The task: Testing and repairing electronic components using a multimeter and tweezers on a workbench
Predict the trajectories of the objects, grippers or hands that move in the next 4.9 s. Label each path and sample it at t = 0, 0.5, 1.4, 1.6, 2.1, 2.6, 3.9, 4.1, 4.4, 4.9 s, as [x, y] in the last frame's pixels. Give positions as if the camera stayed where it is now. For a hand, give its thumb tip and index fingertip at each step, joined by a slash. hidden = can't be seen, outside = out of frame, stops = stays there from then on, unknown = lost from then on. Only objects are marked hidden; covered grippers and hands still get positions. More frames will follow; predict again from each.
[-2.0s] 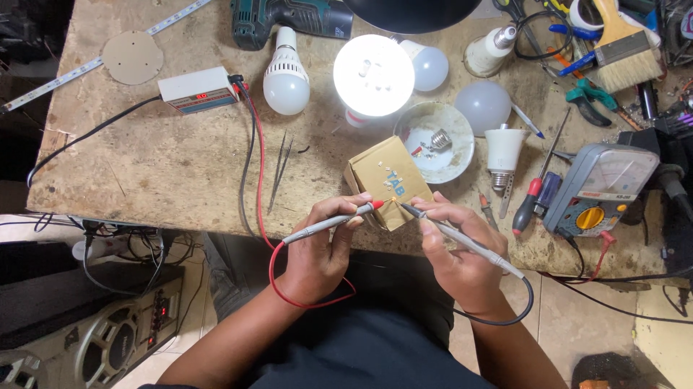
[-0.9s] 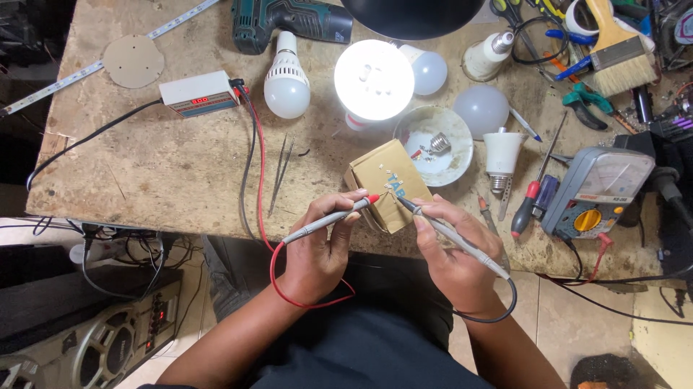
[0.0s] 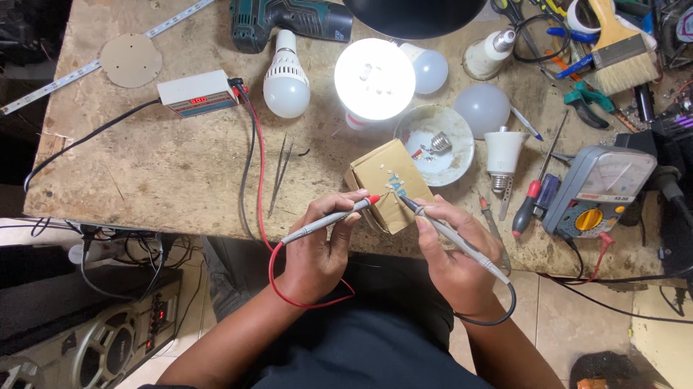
right hand: [420, 217]/[427, 212] [418, 216]/[423, 212] [418, 217]/[424, 212] [419, 218]/[424, 213] [421, 217]/[425, 212] [422, 215]/[427, 212] [424, 223]/[428, 221] [425, 222]/[429, 221] [425, 225]/[429, 223] [430, 229]/[430, 221]

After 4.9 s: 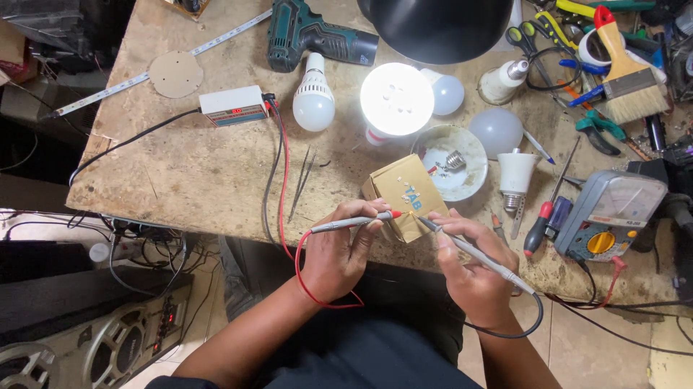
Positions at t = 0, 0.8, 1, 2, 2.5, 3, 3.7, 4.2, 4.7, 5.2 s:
grey test probe with red tip: [355, 221] [353, 221] [353, 221] [352, 222] [325, 230] [321, 211] [319, 206] stops
grey test probe with black tip: [479, 254] [482, 254] [482, 254] [487, 257] [467, 267] [459, 247] [455, 241] stops
silver curved tweezers: [518, 217] [518, 217] [518, 217] [518, 217] [518, 217] [518, 217] [518, 217] [518, 217] [518, 217] [543, 194]
left hand: [375, 224]/[375, 214] [377, 221]/[373, 216] [378, 221]/[371, 215] [379, 221]/[372, 215] [349, 225]/[343, 219] [335, 203]/[330, 200] [335, 196]/[333, 193] stops
right hand: [443, 238]/[443, 231] [437, 232]/[441, 231] [437, 233]/[441, 232] [443, 233]/[446, 232] [454, 251]/[454, 243] [465, 239]/[457, 222] [468, 243]/[455, 226] [497, 237]/[492, 225] [514, 237]/[511, 229] [539, 213]/[548, 197]

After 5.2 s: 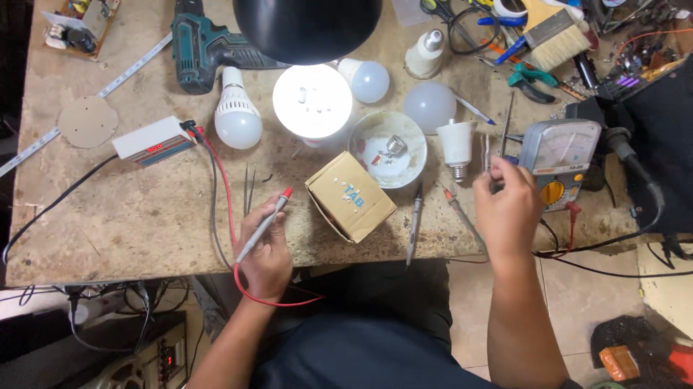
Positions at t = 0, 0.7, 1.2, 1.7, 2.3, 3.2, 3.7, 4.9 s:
silver curved tweezers: [487, 159] [378, 213] [378, 221] [377, 274] [437, 186] [411, 178] [418, 179] [416, 176]
right hand: [488, 178]/[494, 160] [390, 223]/[386, 212] [390, 227]/[384, 217] [394, 286]/[386, 270] [445, 194]/[443, 183] [412, 181]/[412, 177] [418, 179]/[416, 176] [417, 178]/[417, 173]

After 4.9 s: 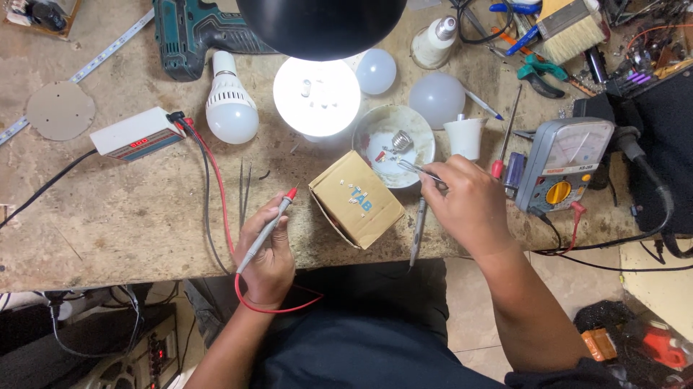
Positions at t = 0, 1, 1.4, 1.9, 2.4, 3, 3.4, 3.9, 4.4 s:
silver curved tweezers: [423, 173] [403, 219] [408, 227] [387, 243] [390, 239] [401, 239] [390, 240] [407, 223] [408, 221]
right hand: [425, 175]/[424, 170] [422, 226]/[416, 220] [418, 239]/[419, 226] [399, 263]/[400, 251] [403, 258]/[404, 246] [405, 250]/[410, 242] [398, 254]/[403, 244] [422, 234]/[420, 228] [422, 228]/[415, 222]

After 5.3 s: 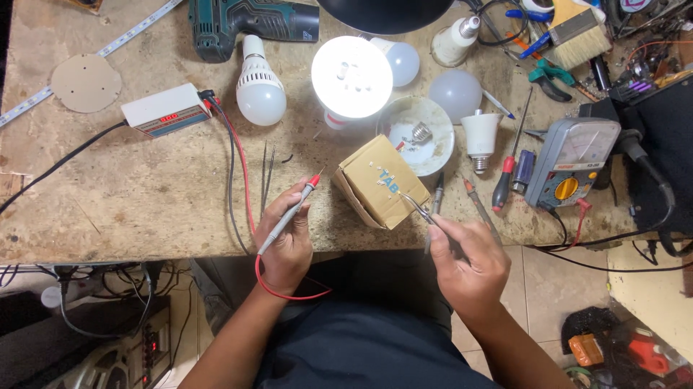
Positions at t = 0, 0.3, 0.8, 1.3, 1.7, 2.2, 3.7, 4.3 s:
grey test probe with red tip: [289, 215] [289, 216] [289, 215] [289, 214] [288, 216] [289, 215] [291, 215] [311, 199]
silver curved tweezers: [424, 215] [421, 219] [427, 216] [423, 220] [421, 218] [416, 221] [414, 228] [420, 227]
left hand: [306, 202]/[301, 197] [305, 202]/[302, 197] [304, 203]/[301, 197] [304, 203]/[301, 197] [304, 203]/[301, 199] [304, 203]/[301, 199] [305, 204]/[300, 194] [311, 208]/[320, 193]
right hand: [430, 226]/[433, 220] [425, 232]/[429, 224] [436, 226]/[437, 218] [425, 230]/[429, 222] [428, 230]/[430, 222] [420, 235]/[424, 225] [420, 244]/[426, 236] [424, 241]/[430, 233]

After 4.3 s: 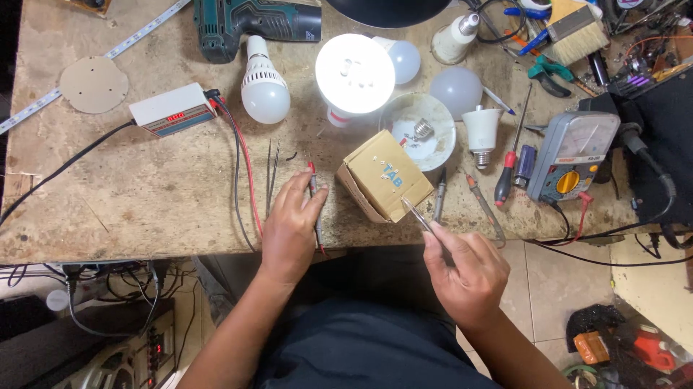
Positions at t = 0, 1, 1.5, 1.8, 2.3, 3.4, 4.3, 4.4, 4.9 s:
grey test probe with red tip: [314, 196] [314, 172] [314, 172] [314, 172] [314, 172] [314, 172] [314, 172] [314, 172] hidden
silver curved tweezers: [422, 220] [422, 222] [419, 214] [423, 215] [425, 217] [431, 207] [440, 199] [455, 195] [512, 182]
left hand: [314, 204]/[323, 190] [370, 210]/[376, 197] [384, 196]/[396, 187] [378, 199]/[397, 189] [379, 203]/[395, 195] [375, 213]/[380, 206] [400, 229]/[363, 178] [390, 229]/[357, 170] [369, 226]/[340, 157]
right hand: [427, 234]/[433, 225] [430, 240]/[436, 228] [433, 234]/[432, 223] [442, 237]/[435, 224] [448, 237]/[440, 227] [445, 218]/[443, 206] [451, 212]/[451, 199] [466, 208]/[468, 196] [511, 190]/[516, 187]

